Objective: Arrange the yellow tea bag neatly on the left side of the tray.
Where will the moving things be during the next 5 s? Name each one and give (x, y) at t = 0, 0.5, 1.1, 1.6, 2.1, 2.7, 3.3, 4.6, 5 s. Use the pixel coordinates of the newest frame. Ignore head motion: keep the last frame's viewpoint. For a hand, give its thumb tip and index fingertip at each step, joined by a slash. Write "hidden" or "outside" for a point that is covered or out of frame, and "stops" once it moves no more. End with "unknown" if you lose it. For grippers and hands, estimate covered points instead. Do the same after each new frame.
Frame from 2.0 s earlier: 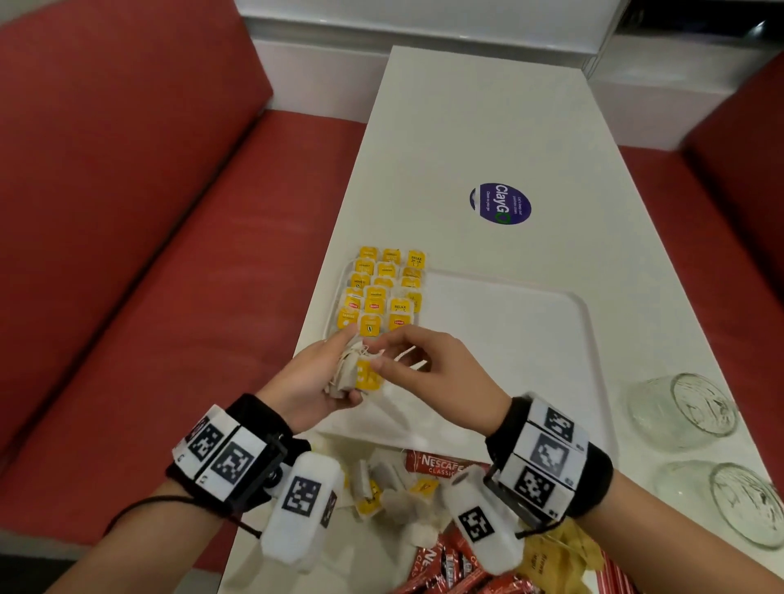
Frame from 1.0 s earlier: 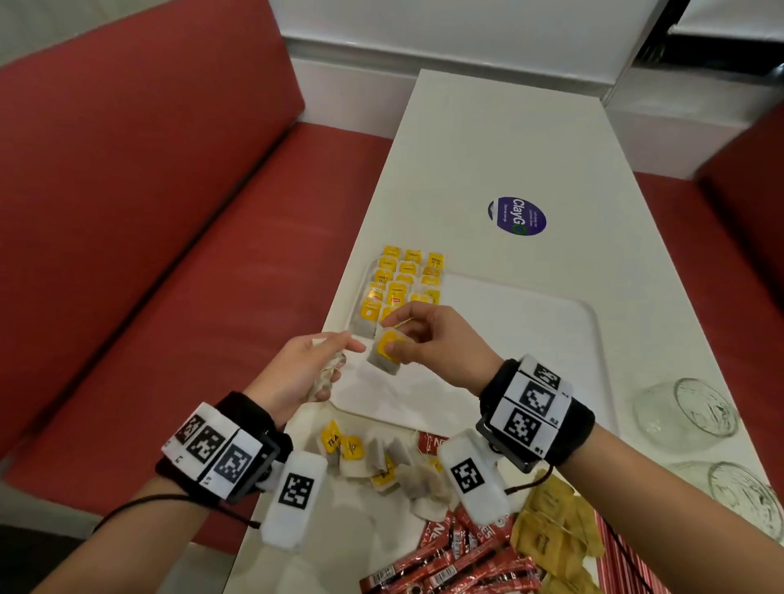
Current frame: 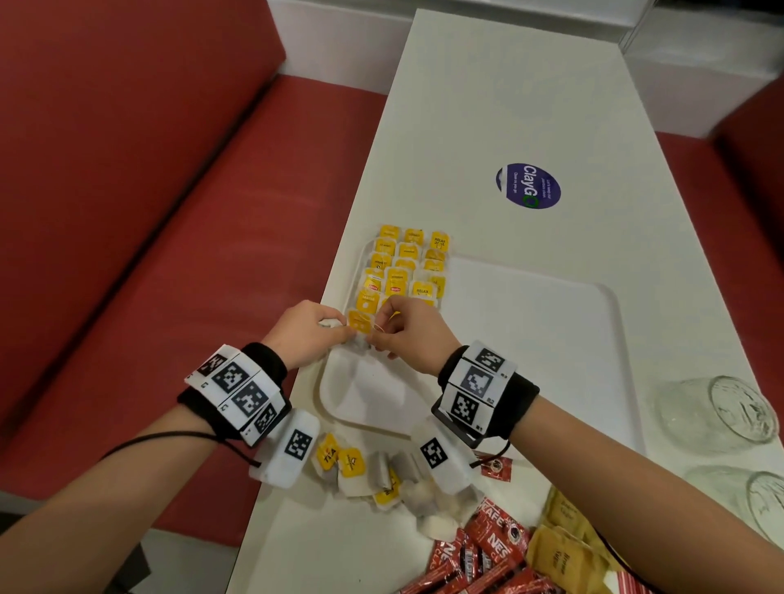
yellow-tagged tea bag: hidden hidden hidden hidden (420, 399) (406, 417) (390, 375) (386, 328) (392, 325)
small bunch of tea bags: (328, 323) (330, 321) (334, 348) (400, 377) (397, 414) (371, 424) (352, 363) (356, 307) (368, 351)
left hand: (354, 325)/(347, 337) (352, 320)/(349, 328) (354, 288)/(360, 324) (401, 323)/(439, 369) (410, 373)/(435, 378) (396, 421)/(406, 402) (383, 361)/(376, 365) (381, 311)/(368, 306) (390, 303)/(386, 330)
right hand: (370, 335)/(378, 328) (374, 350)/(361, 341) (379, 338)/(370, 328) (387, 417)/(402, 386) (435, 421)/(432, 395) (413, 405)/(419, 409) (400, 374)/(404, 364) (392, 360)/(384, 342) (397, 340)/(393, 334)

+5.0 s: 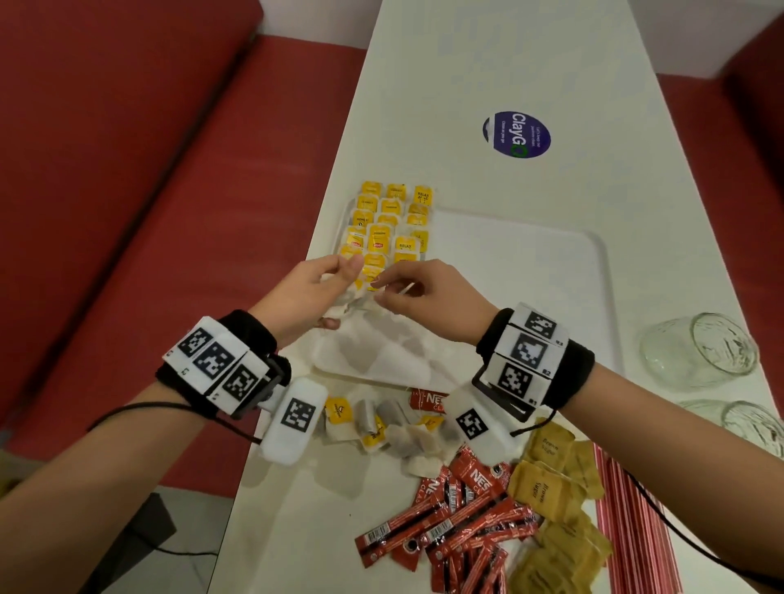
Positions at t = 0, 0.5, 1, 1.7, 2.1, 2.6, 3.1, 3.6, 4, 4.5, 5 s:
yellow-tagged tea bag: hidden (396, 318) (400, 305) (403, 303) (401, 301) (399, 285) stops
small bunch of tea bags: (347, 303) (370, 345) (354, 352) hidden hidden (369, 298) (365, 296) (360, 300) (356, 336) (337, 381) hidden
left hand: (365, 253)/(364, 282) (392, 301)/(397, 315) (391, 303)/(391, 316) (397, 290)/(389, 291) (397, 296)/(386, 296) (393, 282)/(383, 280) (387, 273)/(369, 276) (374, 248)/(377, 286) (343, 266)/(377, 310) (339, 360)/(342, 363) (355, 373)/(341, 361)
right hand: (376, 290)/(373, 286) (402, 306)/(409, 310) (403, 308)/(408, 296) (407, 304)/(415, 307) (406, 302)/(414, 301) (404, 288)/(425, 279) (405, 307)/(394, 291) (392, 289)/(390, 298) (356, 323)/(369, 326) (360, 340)/(371, 333) (349, 335)/(349, 329)

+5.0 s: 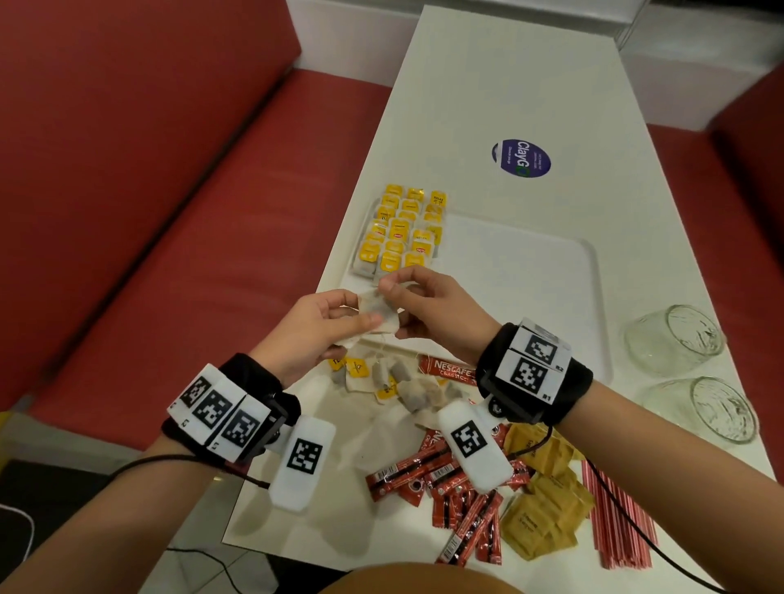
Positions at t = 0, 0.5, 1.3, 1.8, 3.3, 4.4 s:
yellow-tagged tea bag: (379, 310) (376, 310) (369, 299) (393, 292) (373, 298) (364, 277)
left hand: (381, 318)/(369, 311) (362, 275)/(370, 298) (360, 285)/(357, 306) (380, 284)/(374, 284) (370, 293)/(366, 308) (360, 273)/(351, 273)
right hand: (379, 286)/(377, 285) (379, 300)/(384, 301) (377, 300)/(385, 303) (398, 279)/(398, 285) (380, 292)/(377, 279) (381, 304)/(377, 295)

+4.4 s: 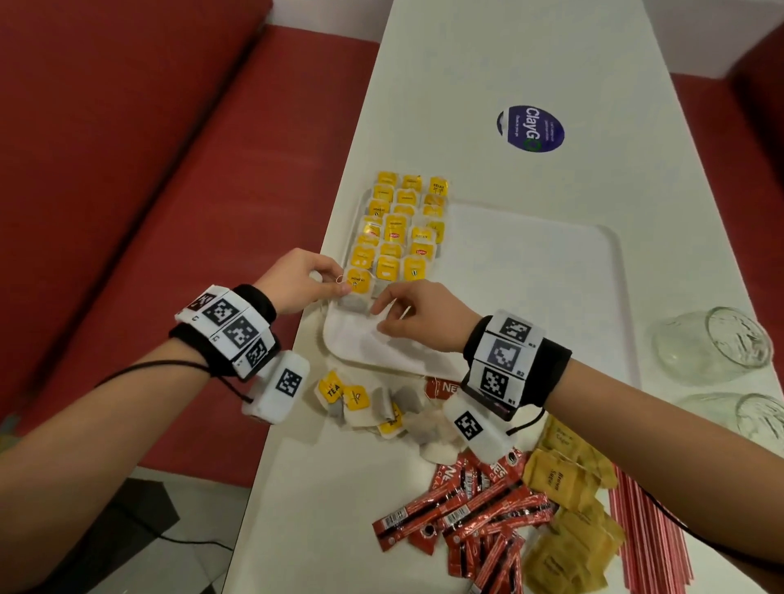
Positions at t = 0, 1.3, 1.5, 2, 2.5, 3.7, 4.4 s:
yellow-tagged tea bag: hidden (382, 335) (400, 331) (389, 331) (384, 292) (382, 284) (382, 284)
large bunch of tea bags: (387, 414) (387, 414) (387, 414) (387, 414) (387, 414) (387, 414) (404, 419)
left hand: (353, 284)/(343, 283) (374, 241)/(427, 307) (411, 278)/(422, 312) (381, 327)/(381, 326) (379, 292)/(371, 288) (390, 302)/(370, 313) (396, 451)/(349, 351)
right hand: (378, 322)/(373, 311) (393, 329)/(391, 318) (403, 323)/(401, 321) (403, 337)/(408, 336) (392, 293)/(405, 295) (407, 319)/(399, 305) (436, 444)/(445, 393)

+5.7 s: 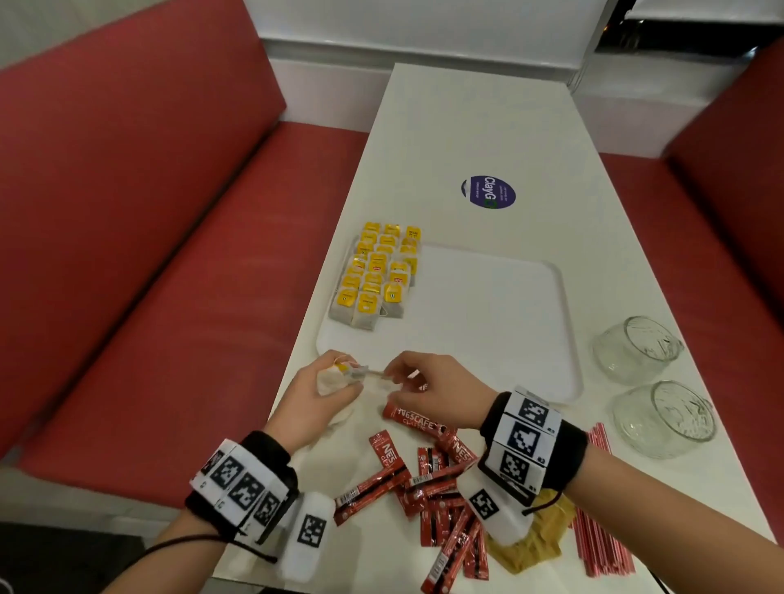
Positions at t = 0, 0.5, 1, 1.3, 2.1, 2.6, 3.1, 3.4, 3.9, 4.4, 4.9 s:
yellow-tagged tea bag: hidden hidden (382, 328) (388, 323) (391, 325) (393, 326) (394, 317) (400, 304) (387, 312) (395, 321) (391, 321)
large bunch of tea bags: (345, 374) (347, 369) (360, 353) (346, 342) (348, 341) (345, 351) (326, 327) (345, 323) (350, 320) (346, 318) (353, 309)
left hand: (363, 383)/(360, 371) (365, 340)/(376, 343) (379, 325)/(397, 324) (370, 313)/(379, 309) (368, 308)/(377, 311) (363, 321)/(370, 327) (374, 326)/(352, 316) (396, 329)/(386, 319) (394, 319)/(375, 320) (388, 320)/(378, 318) (384, 318)/(377, 315)
right hand: (388, 392)/(383, 373) (375, 357)/(377, 353) (381, 334)/(386, 333) (393, 320)/(399, 306) (375, 337)/(373, 320) (391, 314)/(386, 314) (400, 300)/(391, 299) (406, 289)/(400, 287) (391, 306)/(386, 296) (394, 315)/(394, 303) (398, 322)/(402, 319)

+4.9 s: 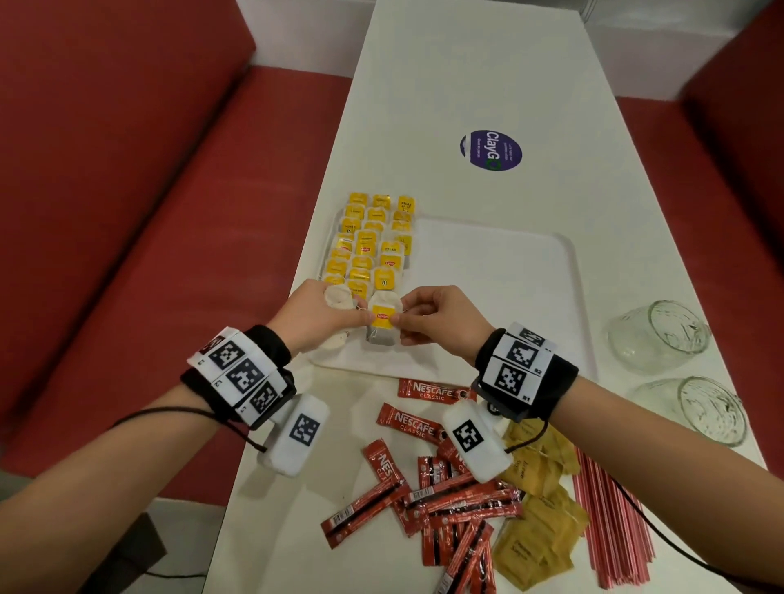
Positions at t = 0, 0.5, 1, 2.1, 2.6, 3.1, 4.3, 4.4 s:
yellow-tagged tea bag: (383, 317) (383, 305) (381, 301) hidden hidden hidden (381, 295) (381, 295)
yellow-tagged tea bag: hidden hidden hidden hidden hidden (349, 351) (330, 311) (332, 310)
large bunch of tea bags: (338, 304) (349, 288) (352, 285) (334, 357) (323, 407) (298, 395) (292, 305) (295, 303)
left hand: (375, 313)/(367, 311) (376, 302)/(366, 300) (375, 300)/(365, 300) (343, 302)/(372, 327) (347, 346)/(370, 368) (319, 355)/(328, 345) (328, 313)/(315, 310) (329, 311)/(316, 310)
right hand: (391, 319)/(395, 315) (390, 303)/(397, 304) (383, 319)/(384, 317) (344, 358)/(329, 331) (335, 422)/(316, 390) (359, 335)/(358, 337) (344, 341)/(336, 328) (345, 345)/(337, 331)

